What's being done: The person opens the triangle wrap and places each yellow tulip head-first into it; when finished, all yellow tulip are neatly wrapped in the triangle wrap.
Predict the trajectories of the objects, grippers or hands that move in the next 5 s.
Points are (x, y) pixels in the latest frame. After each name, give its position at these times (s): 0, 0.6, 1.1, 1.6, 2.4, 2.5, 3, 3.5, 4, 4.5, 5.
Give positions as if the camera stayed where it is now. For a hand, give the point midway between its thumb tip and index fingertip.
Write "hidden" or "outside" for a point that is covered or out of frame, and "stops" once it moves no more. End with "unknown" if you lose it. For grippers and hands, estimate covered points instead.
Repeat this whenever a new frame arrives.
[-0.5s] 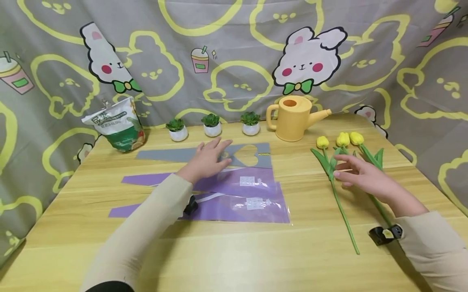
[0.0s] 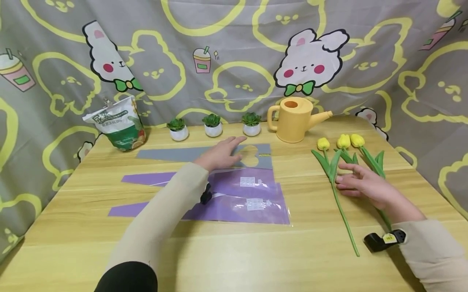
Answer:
yellow tulip: (334, 187) (334, 187) (333, 188) (332, 188) (332, 188) (332, 187) (333, 188) (335, 188) (341, 179) (347, 167) (352, 154)
left hand: (245, 147) (250, 150) (243, 153) (240, 152) stops
right hand: (342, 172) (336, 179) (334, 182) (332, 182) (331, 184) (331, 184) (333, 185) (335, 186) (343, 175) (349, 164) (356, 151)

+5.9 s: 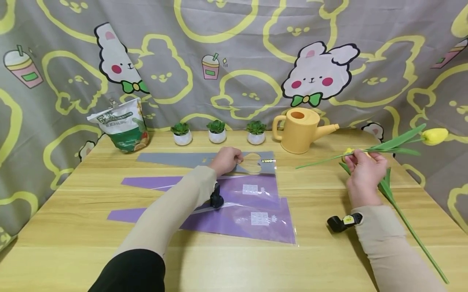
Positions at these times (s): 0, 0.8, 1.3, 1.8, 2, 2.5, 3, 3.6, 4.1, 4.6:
yellow tulip: (368, 151) (339, 152) (320, 154) (302, 155) (296, 154) (294, 156) (292, 163) stops
right hand: (364, 151) (335, 152) (316, 153) (294, 153) (288, 153) (288, 159) (306, 162) (328, 147) (305, 155) (305, 163)

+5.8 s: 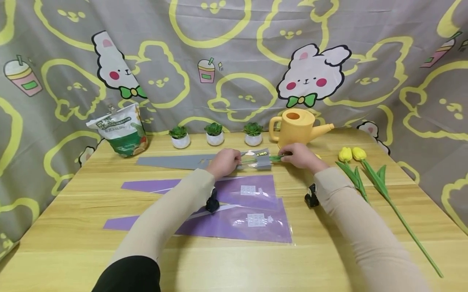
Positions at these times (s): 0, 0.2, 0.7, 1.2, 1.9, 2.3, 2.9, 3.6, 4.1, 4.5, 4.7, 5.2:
yellow tulip: (262, 160) (258, 160) (257, 163) (257, 163) (256, 163) (253, 162) (248, 160) (245, 158) (243, 159) (241, 158) stops
right hand: (282, 159) (276, 161) (279, 159) (303, 156) (307, 157) (302, 155) (286, 156) (274, 156) (270, 154) (267, 154) (266, 154) (274, 152)

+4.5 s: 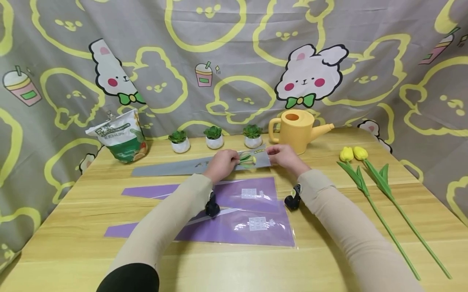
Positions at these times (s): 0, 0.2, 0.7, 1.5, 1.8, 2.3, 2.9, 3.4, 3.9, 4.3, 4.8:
yellow tulip: (241, 161) (239, 161) (238, 160) (206, 162) stops
yellow tulip: (367, 195) (367, 195) (367, 195) (367, 195) (367, 195) (367, 195) (365, 196) (366, 198) (366, 199) (366, 177) (364, 164)
left hand: (240, 163) (240, 162) (238, 162) (247, 162) (256, 177) (263, 199) (259, 199) (258, 197) (256, 196) (254, 194) (253, 193)
right hand: (267, 156) (266, 156) (274, 154) (338, 163) (361, 176) (373, 195) (369, 199) (368, 200) (367, 196) (366, 175) (367, 165)

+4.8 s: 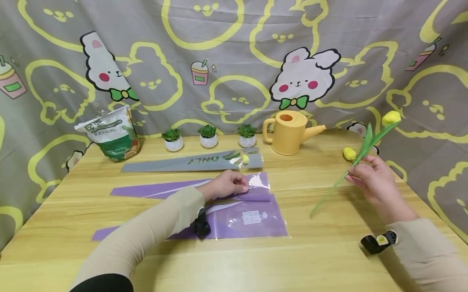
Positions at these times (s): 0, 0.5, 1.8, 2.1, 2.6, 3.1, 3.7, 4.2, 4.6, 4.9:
yellow tulip: (355, 164) (348, 164) (300, 174) (297, 176) (298, 182) (297, 185) (298, 185) (298, 185) (298, 184) (294, 183)
right hand: (358, 164) (344, 163) (293, 177) (292, 179) (309, 185) (338, 181) (342, 167) (317, 176) (316, 182) (318, 180)

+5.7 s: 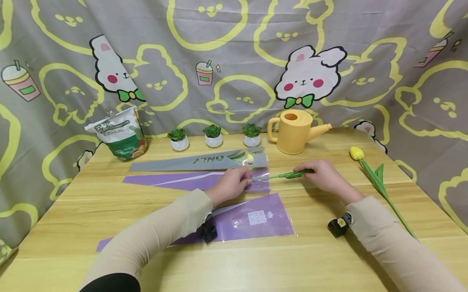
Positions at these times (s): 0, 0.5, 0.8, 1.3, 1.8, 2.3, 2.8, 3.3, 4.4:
yellow tulip: (278, 176) (265, 179) (259, 180) (257, 181) (257, 181) (257, 181) (257, 181) (256, 181) (251, 182)
right hand: (301, 174) (286, 177) (280, 179) (276, 179) (295, 167) (313, 165) (314, 172) (311, 175) (295, 176)

